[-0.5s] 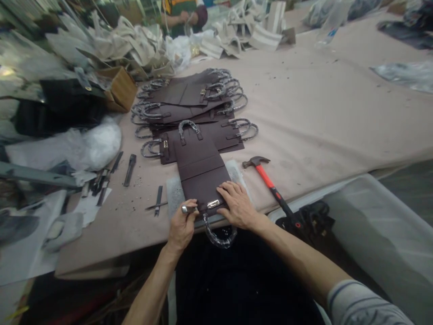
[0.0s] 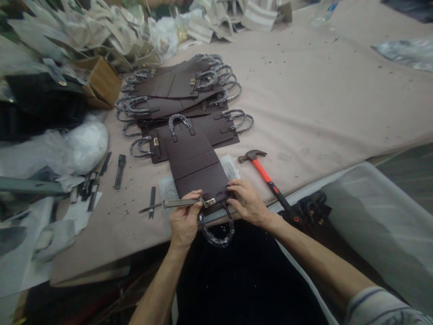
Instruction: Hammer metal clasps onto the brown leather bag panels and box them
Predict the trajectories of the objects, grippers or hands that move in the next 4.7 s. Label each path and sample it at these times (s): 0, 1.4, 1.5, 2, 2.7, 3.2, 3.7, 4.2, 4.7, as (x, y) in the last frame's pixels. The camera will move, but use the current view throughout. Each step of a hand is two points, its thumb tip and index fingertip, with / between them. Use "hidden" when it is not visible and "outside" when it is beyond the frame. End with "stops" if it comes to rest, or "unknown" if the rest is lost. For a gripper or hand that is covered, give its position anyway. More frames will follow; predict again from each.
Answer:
red-handled claw hammer: (269, 181) (269, 181) (269, 181) (269, 181) (269, 181) (269, 181) (272, 183) (270, 183) (283, 182)
brown leather bag panel with handles: (195, 167) (197, 166) (197, 165) (198, 166) (200, 165) (202, 167) (204, 167) (202, 166) (197, 170)
silver two-pronged punch: (182, 203) (206, 196) (206, 196) (210, 196) (214, 198) (220, 201) (217, 196) (221, 195) (226, 192)
left hand: (199, 201)/(199, 197) (219, 196)/(218, 192) (219, 196)/(218, 192) (221, 196)/(220, 191) (224, 198)/(224, 193) (227, 198)/(230, 195) (225, 196)/(226, 193) (227, 196)/(229, 193) (227, 196)/(231, 192)
right hand: (229, 200)/(224, 190) (237, 204)/(227, 200) (237, 204)/(227, 201) (237, 204)/(226, 201) (239, 207)/(228, 203) (241, 210)/(230, 202) (274, 191)/(270, 182) (267, 187)/(268, 180) (280, 179)/(278, 192)

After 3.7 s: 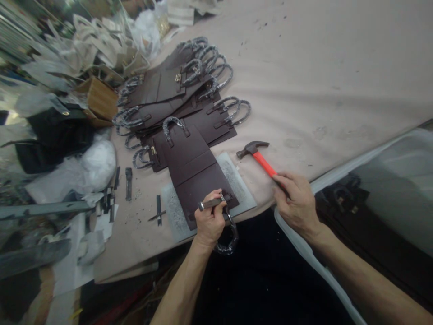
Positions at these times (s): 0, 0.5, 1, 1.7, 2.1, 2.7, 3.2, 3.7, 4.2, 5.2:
red-handled claw hammer: (275, 177) (275, 175) (282, 178) (293, 204) (290, 173) (276, 168) stops
brown leather bag panel with handles: (194, 172) (192, 173) (188, 176) (188, 177) (186, 175) (189, 175) (190, 172) (188, 175) (187, 178) (188, 174)
silver two-pronged punch: (210, 203) (215, 201) (222, 195) (225, 195) (224, 193) (217, 196) (132, 210) (141, 231) stops
left hand: (221, 200)/(222, 197) (223, 200)/(225, 196) (224, 199)/(227, 196) (225, 199)/(228, 196) (225, 200)/(229, 198) (223, 198)/(226, 195) (137, 218)/(140, 224) (199, 217)/(198, 214) (190, 227)/(200, 228) (164, 219)/(171, 207)
right hand: (277, 188)/(271, 177) (271, 182)/(272, 173) (271, 180)/(275, 194) (275, 234)/(295, 240) (275, 183)/(290, 196) (227, 205)/(217, 193) (222, 204)/(219, 201) (221, 204)/(219, 204) (229, 203)/(228, 209) (235, 211)/(214, 204)

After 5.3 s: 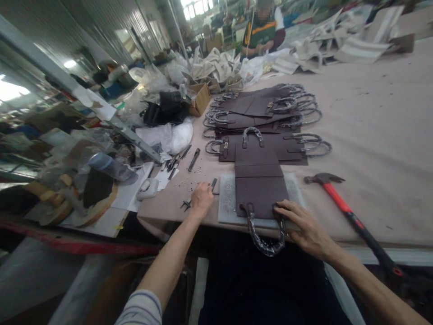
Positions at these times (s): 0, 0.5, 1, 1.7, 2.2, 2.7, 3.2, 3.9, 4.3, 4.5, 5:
dark flat steel punch: (212, 186) (208, 184) (227, 185) (249, 204) (250, 203) (248, 202) (251, 203) stops
left hand: (210, 189)/(212, 187) (208, 189)/(207, 190) (231, 186)/(224, 181) (252, 207)/(253, 203) stops
right hand: (293, 229)/(275, 210) (290, 230)/(275, 211) (294, 233)/(276, 212) (293, 232)/(276, 212) (293, 232)/(276, 211) (293, 233)/(276, 211) (294, 233)/(276, 210) (273, 216)/(269, 203) stops

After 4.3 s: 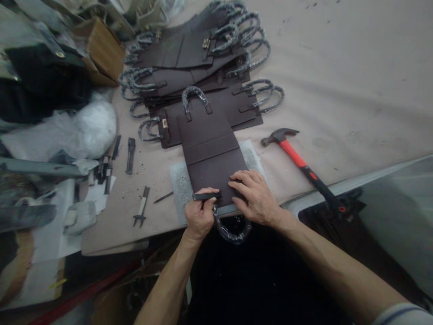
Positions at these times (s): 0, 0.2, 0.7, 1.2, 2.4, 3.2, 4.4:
dark flat steel punch: (206, 196) (207, 196) (206, 195) (210, 193) (215, 191) (217, 190) (211, 194)
right hand: (234, 198)/(228, 185) (234, 198)/(228, 185) (234, 198)/(228, 185) (234, 198)/(228, 185) (300, 177)/(300, 172) unknown

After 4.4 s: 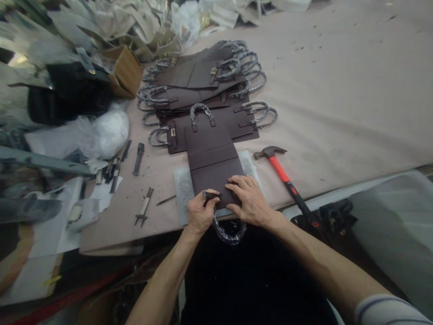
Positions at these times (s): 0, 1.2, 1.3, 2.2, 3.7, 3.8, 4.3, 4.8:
red-handled claw hammer: (288, 181) (288, 181) (288, 181) (286, 180) (286, 184) (281, 180) (276, 174) (276, 174)
dark flat steel punch: (211, 195) (215, 194) (215, 193) (219, 192) (222, 194) (223, 193) (213, 186) (148, 182)
left hand: (216, 197)/(219, 195) (220, 194)/(222, 192) (220, 194)/(222, 192) (223, 194)/(225, 191) (226, 195)/(227, 192) (227, 195)/(228, 192) (218, 185)/(219, 185) (155, 187)/(155, 190)
right hand: (229, 205)/(226, 187) (228, 205)/(228, 181) (229, 205)/(228, 181) (271, 183)/(272, 172) (279, 186)/(290, 197) (275, 178)/(282, 191) (234, 193)/(228, 179) (235, 192)/(228, 179)

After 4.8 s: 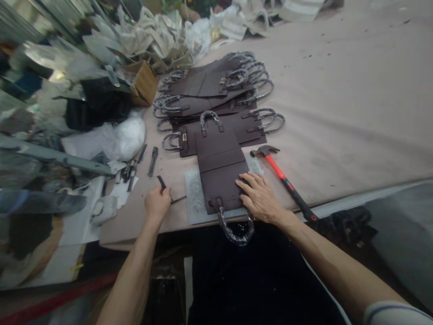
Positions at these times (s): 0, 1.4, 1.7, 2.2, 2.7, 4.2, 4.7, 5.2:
red-handled claw hammer: (282, 177) (282, 177) (282, 177) (282, 177) (286, 186) (310, 190) (309, 187) (308, 184)
brown leather bag panel with handles: (221, 163) (220, 165) (222, 165) (224, 165) (221, 168) (225, 121) (227, 146) (228, 170)
dark flat steel punch: (162, 183) (171, 186) stops
thin metal hole punch: (179, 200) (220, 191) (221, 191) (226, 193) (230, 195) hidden hidden hidden
left hand: (169, 187)/(169, 191) (226, 187)/(224, 188) (224, 188)/(223, 189) (228, 195)/(233, 195) (231, 197)/(235, 197) unknown
right hand: (243, 195)/(237, 182) (243, 195)/(236, 182) (243, 195)/(238, 183) (256, 186)/(253, 177) (274, 183)/(280, 188) (316, 201)/(317, 205) unknown

